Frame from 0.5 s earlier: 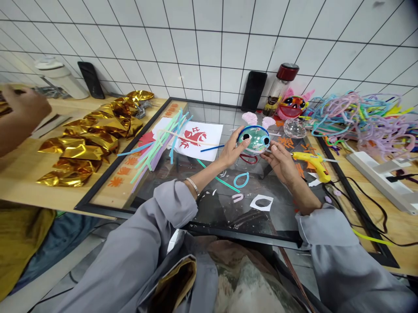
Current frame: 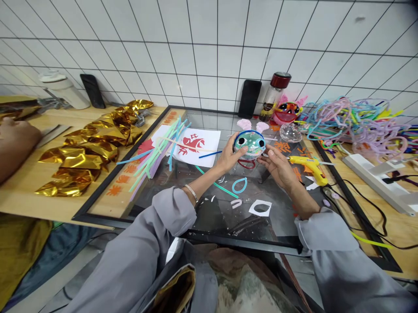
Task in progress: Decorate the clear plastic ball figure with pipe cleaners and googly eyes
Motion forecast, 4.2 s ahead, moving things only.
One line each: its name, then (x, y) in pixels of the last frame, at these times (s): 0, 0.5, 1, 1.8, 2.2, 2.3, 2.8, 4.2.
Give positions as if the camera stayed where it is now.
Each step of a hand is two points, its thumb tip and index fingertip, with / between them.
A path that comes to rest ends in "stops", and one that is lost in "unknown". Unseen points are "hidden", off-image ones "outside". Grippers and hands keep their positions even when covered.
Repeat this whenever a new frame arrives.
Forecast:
clear plastic ball figure with googly eyes and pink ears: (250, 144) (252, 150) (253, 150) (255, 137) stops
left hand: (248, 147)/(241, 132) (248, 150)/(242, 136) (252, 156)/(243, 137) (249, 153)/(242, 137) (237, 147)/(239, 146) (236, 147)/(239, 146) (238, 152)/(242, 150) (241, 155)/(244, 154)
right hand: (268, 151)/(263, 146) (271, 150)/(265, 150) (272, 148)/(266, 152) (273, 152)/(271, 149) (253, 171)/(251, 173) (248, 178)/(243, 178) (246, 188)/(236, 182) (251, 186)/(249, 188)

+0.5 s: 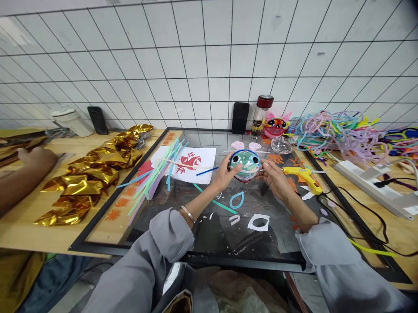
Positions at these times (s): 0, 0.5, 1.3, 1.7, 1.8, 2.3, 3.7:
clear plastic ball figure with googly eyes and pink ears: (246, 164) (247, 164) (247, 152) stops
left hand: (242, 164)/(235, 152) (245, 171)/(237, 153) (243, 168)/(236, 153) (232, 163)/(234, 161) (230, 162)/(233, 161) (233, 166)/(236, 165) (236, 169)/(239, 168)
right hand: (263, 163)/(258, 163) (263, 162)/(259, 165) (265, 165)/(263, 162) (248, 185)/(247, 187) (244, 192)/(240, 192) (244, 202)/(234, 196) (248, 200)/(246, 202)

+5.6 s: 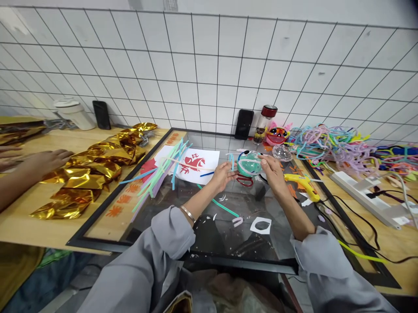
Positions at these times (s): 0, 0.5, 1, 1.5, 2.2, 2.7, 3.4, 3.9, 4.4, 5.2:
clear plastic ball figure with googly eyes and pink ears: (250, 163) (250, 170) (249, 174) (250, 175) (247, 174) (249, 174) stops
light blue pipe cleaner loop: (232, 163) (233, 165) (232, 165) (235, 165) (234, 169) (237, 173) (234, 168) (233, 164) (227, 164) (221, 162)
yellow hot glue gun: (302, 183) (302, 183) (302, 183) (302, 183) (302, 183) (302, 183) (302, 183) (298, 179) (298, 179) (313, 153)
left hand: (236, 162)/(234, 166) (236, 165)/(234, 168) (235, 163)/(231, 170) (235, 165)/(233, 172) (234, 168)/(234, 174) (235, 173)/(238, 174) (231, 167)/(232, 172) (230, 164)/(231, 170) (227, 163)/(228, 161) (227, 161)/(231, 158)
right hand: (262, 162)/(256, 157) (261, 180)/(255, 172) (257, 192)/(252, 183) (259, 193)/(255, 188) (244, 182)/(244, 168) (244, 185)/(243, 170) (297, 166)/(298, 161) (297, 184)/(304, 187) (296, 185)/(307, 184) (293, 160)/(301, 166)

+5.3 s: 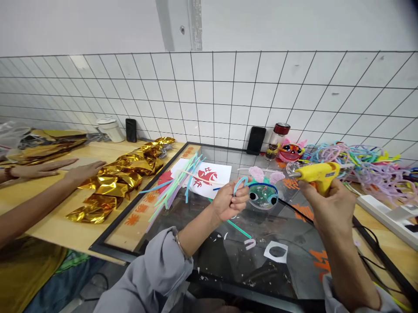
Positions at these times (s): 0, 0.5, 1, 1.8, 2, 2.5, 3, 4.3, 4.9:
light blue pipe cleaner loop: (240, 185) (251, 214) (259, 213) (248, 191) (248, 191) (247, 193) (248, 194) (248, 193) (252, 198)
yellow hot glue gun: (318, 175) (268, 192) (274, 188) (299, 183) (299, 184) (293, 185) (289, 185) (290, 187) (298, 181)
left hand: (246, 184)/(249, 182) (265, 210)/(253, 215) (263, 202)/(269, 214) (245, 181)/(257, 191) (247, 181)/(260, 193) (249, 182)/(261, 194) (250, 183)/(261, 194) (250, 183)/(261, 195) (252, 186)/(267, 199)
right hand: (300, 180)/(307, 182) (267, 203)/(270, 197) (269, 201)/(272, 193) (289, 189)/(302, 196) (292, 189)/(303, 196) (294, 190)/(303, 200) (293, 189)/(304, 202) (293, 191)/(303, 197) (290, 191)/(298, 193)

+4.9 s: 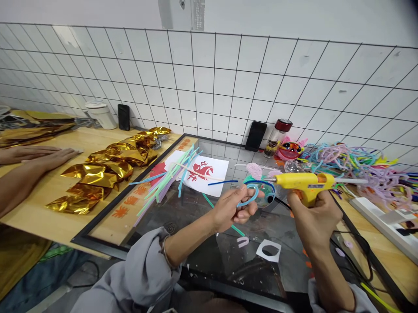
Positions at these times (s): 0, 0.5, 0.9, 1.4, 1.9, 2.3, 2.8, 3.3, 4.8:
light blue pipe cleaner loop: (249, 196) (263, 217) (268, 224) (279, 238) (278, 222) (263, 200) (249, 197) stops
yellow hot glue gun: (305, 183) (292, 186) (287, 194) (277, 205) (287, 191) (295, 170) (296, 182) (294, 185) (293, 187)
left hand: (250, 184)/(264, 198) (269, 207)/(267, 226) (268, 225)/(272, 235) (284, 236)/(276, 238) (276, 212)/(270, 212) (262, 193)/(259, 198) (250, 188)/(245, 197) stops
right hand: (289, 190)/(297, 194) (277, 200)/(283, 193) (278, 212)/(283, 203) (278, 228)/(278, 217) (280, 210)/(285, 203) (279, 183)/(291, 184) (289, 188)/(299, 196) (289, 190)/(298, 198) (290, 191)/(303, 205)

